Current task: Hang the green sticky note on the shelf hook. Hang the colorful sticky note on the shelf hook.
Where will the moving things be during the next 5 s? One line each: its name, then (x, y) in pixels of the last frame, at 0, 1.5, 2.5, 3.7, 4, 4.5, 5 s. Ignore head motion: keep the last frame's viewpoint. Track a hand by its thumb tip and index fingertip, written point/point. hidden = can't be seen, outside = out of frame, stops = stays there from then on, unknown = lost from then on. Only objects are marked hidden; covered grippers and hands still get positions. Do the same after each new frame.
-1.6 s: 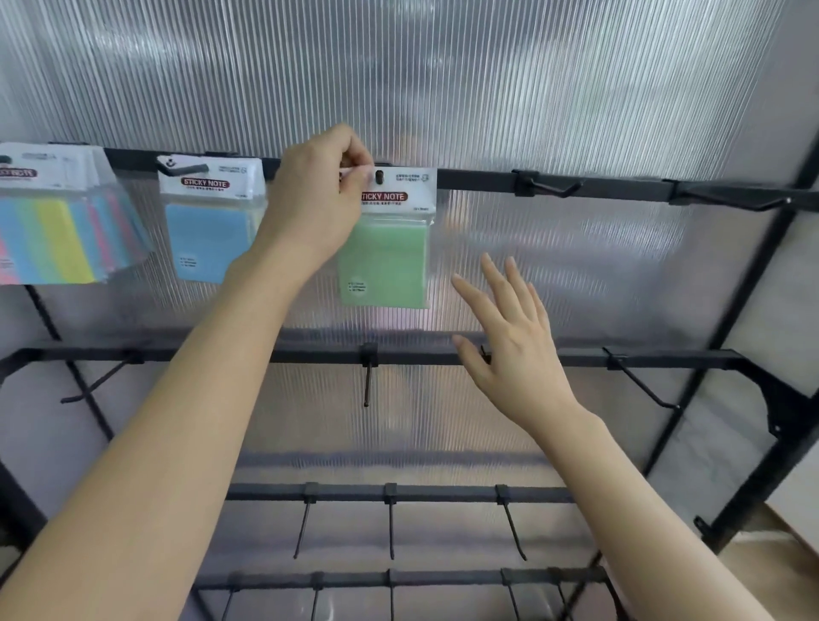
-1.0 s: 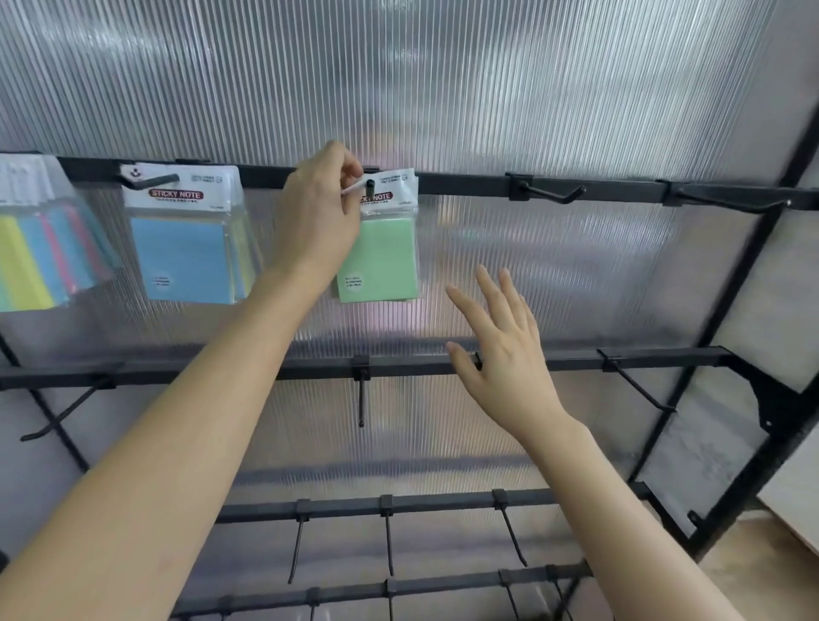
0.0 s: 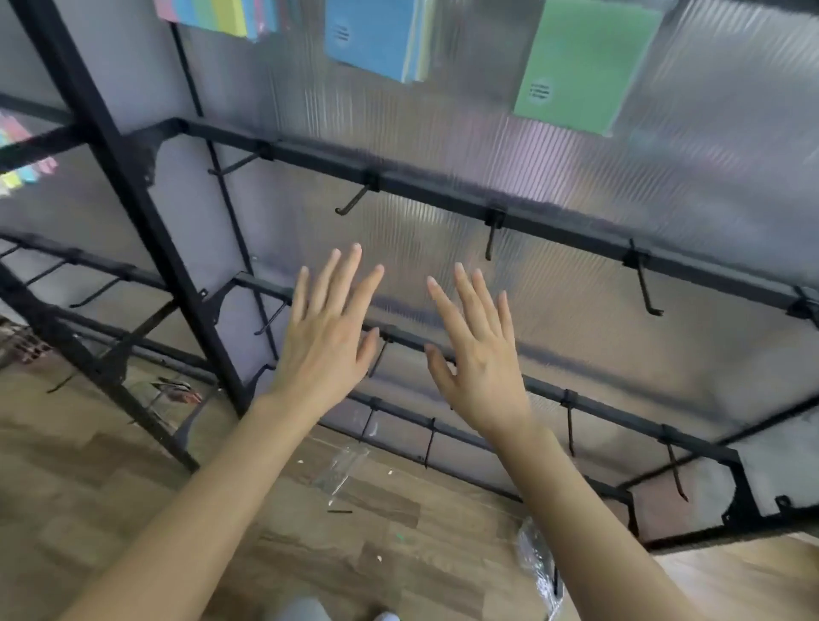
left hand: (369, 329)/(374, 267) outside outside outside outside outside outside
right hand: (432, 340)/(434, 277) outside outside outside outside outside outside

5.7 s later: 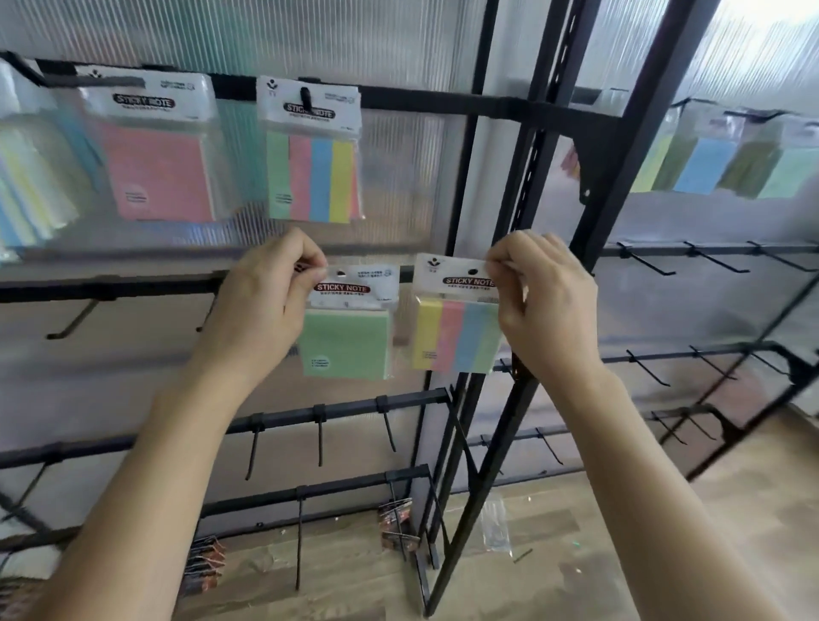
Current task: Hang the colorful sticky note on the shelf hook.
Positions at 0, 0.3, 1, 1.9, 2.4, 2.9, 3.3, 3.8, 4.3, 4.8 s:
green sticky note pack: (348, 323) (456, 331) (753, 367) (679, 232) (643, 219) (647, 212) (641, 212) (642, 223) (697, 239) (790, 214)
colorful striped sticky note pack: (457, 315) (560, 334) outside (718, 232) (670, 168) (646, 137) (625, 144) stops
left hand: (319, 270)/(320, 274) (424, 282)/(430, 285) (718, 322)/(724, 326) (654, 204)/(659, 208) (615, 190)/(609, 196) (617, 180)/(610, 186) (612, 180)/(602, 186) (616, 189)/(611, 194) (678, 207)/(677, 211) (782, 181)/(782, 183)
right hand: (502, 257)/(496, 268) (618, 286)/(603, 295) outside (758, 195)/(752, 201) (706, 121)/(699, 127) (684, 78)/(669, 81) (662, 90)/(651, 94) (680, 136)/(693, 91) (754, 200)/(760, 163) outside

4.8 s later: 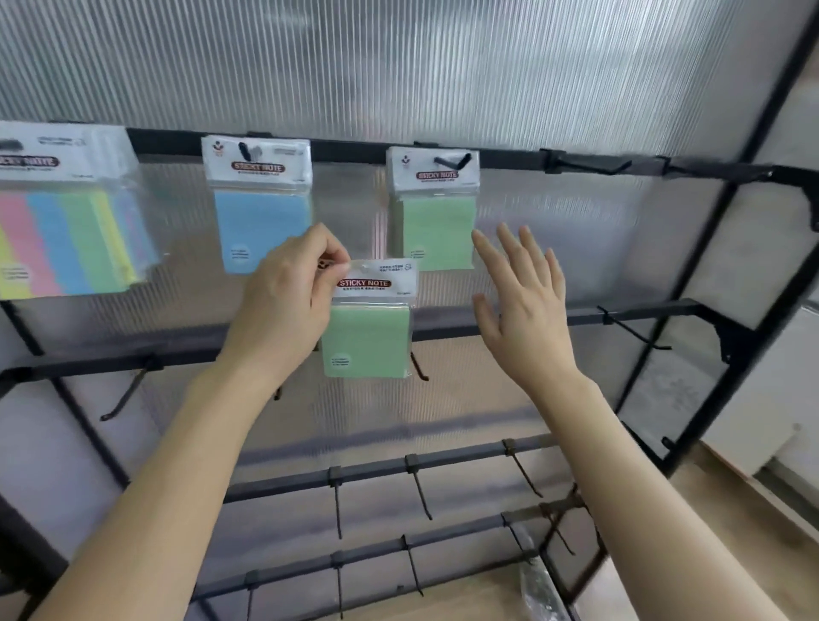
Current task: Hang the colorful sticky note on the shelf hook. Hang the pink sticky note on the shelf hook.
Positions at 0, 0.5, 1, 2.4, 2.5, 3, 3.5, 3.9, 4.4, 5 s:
green sticky note pack: (370, 319) (444, 236) (447, 225) (435, 231) stops
left hand: (343, 264)/(341, 268) (428, 163)/(425, 164) (437, 147)/(436, 149) (326, 463)/(301, 419) (288, 520)/(264, 468) outside unknown
right hand: (484, 290)/(482, 235) (520, 279)/(515, 230) (505, 276)/(502, 226) (398, 448)/(382, 397) (368, 486)/(344, 435) outside outside outside outside outside

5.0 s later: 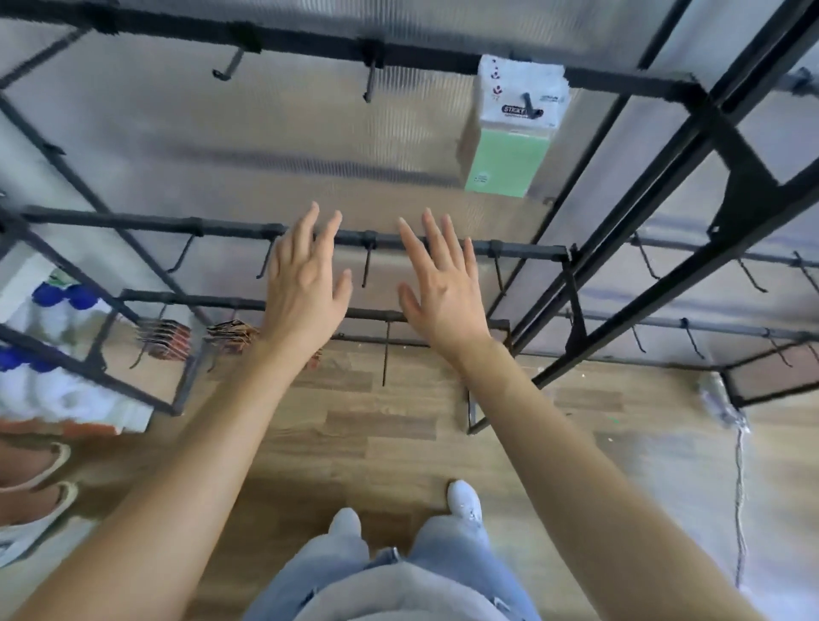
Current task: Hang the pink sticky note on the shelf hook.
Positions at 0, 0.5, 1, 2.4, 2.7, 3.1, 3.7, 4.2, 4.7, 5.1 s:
colorful striped sticky note pack: hidden outside outside outside outside outside (757, 167) outside outside outside
pink sticky note pack: hidden outside outside outside outside outside (595, 122) outside outside outside
left hand: (344, 268)/(332, 216) (369, 98)/(364, 1) outside outside outside outside outside outside outside outside
right hand: (405, 281)/(404, 216) (479, 145)/(505, 39) outside outside outside outside outside outside outside outside

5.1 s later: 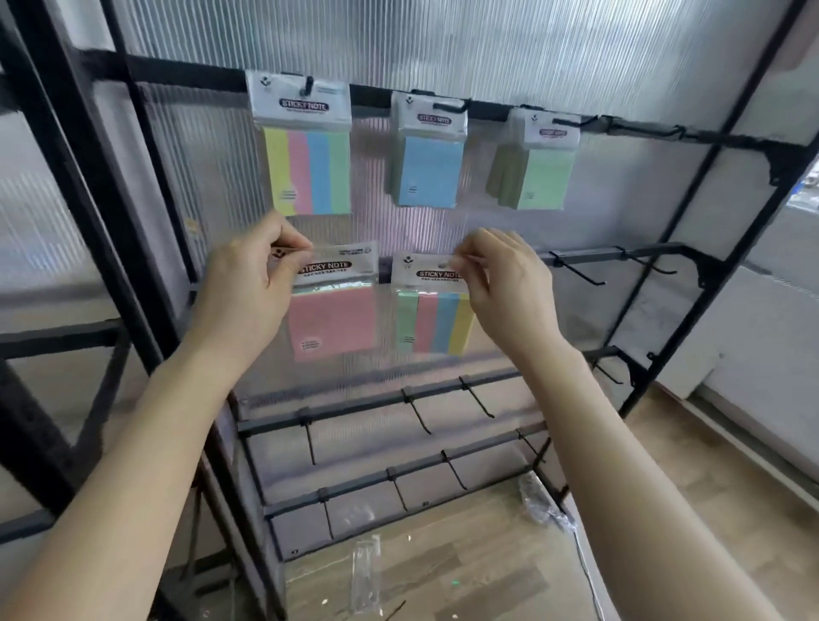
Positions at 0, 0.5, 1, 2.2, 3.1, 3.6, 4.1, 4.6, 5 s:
colorful striped sticky note pack: (433, 306) (330, 189) (308, 155) (304, 173) stops
pink sticky note pack: (333, 302) (230, 261) (213, 252) (384, 293) (608, 217) (630, 169) (628, 169) (597, 170) (579, 164)
left hand: (304, 250)/(308, 254) (188, 199)/(194, 206) (175, 180)/(175, 192) (381, 241)/(383, 245) (645, 172)/(647, 174) (678, 121)/(672, 122) (675, 121)/(681, 120) (640, 124)/(635, 123) (615, 125)/(614, 122)
right hand: (458, 257)/(461, 265) (348, 128)/(350, 139) (317, 78)/(314, 90) (505, 247)/(510, 203) (669, 238)/(675, 204) (681, 228)/(680, 195) (661, 228)/(664, 194) (657, 228)/(660, 192) (650, 225)/(650, 192)

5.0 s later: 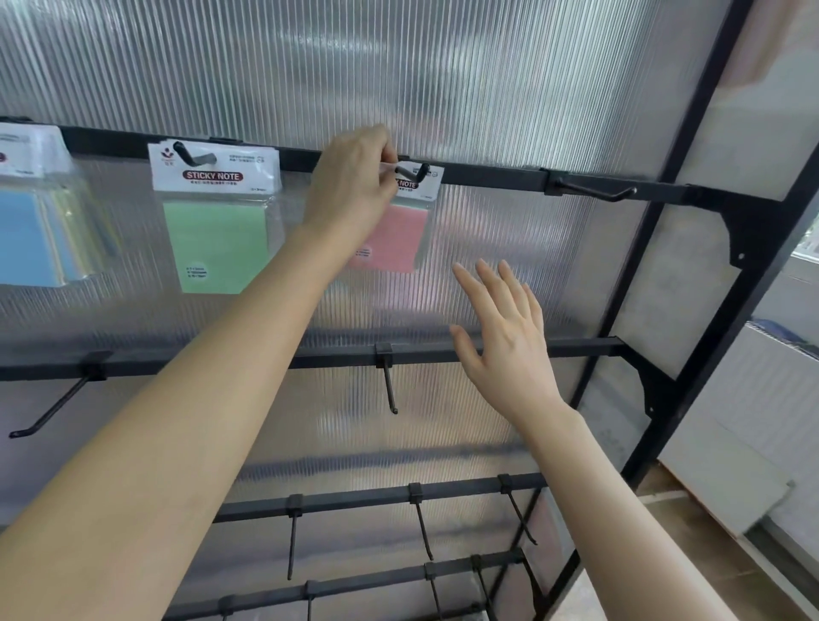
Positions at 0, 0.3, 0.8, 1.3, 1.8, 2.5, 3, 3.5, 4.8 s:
left hand: (386, 163)/(386, 158) (369, 219)/(370, 160) (299, 402)/(299, 343) outside outside unknown
right hand: (459, 321)/(461, 266) (448, 336)/(449, 284) (362, 422)/(358, 365) (113, 537)/(127, 456) outside unknown

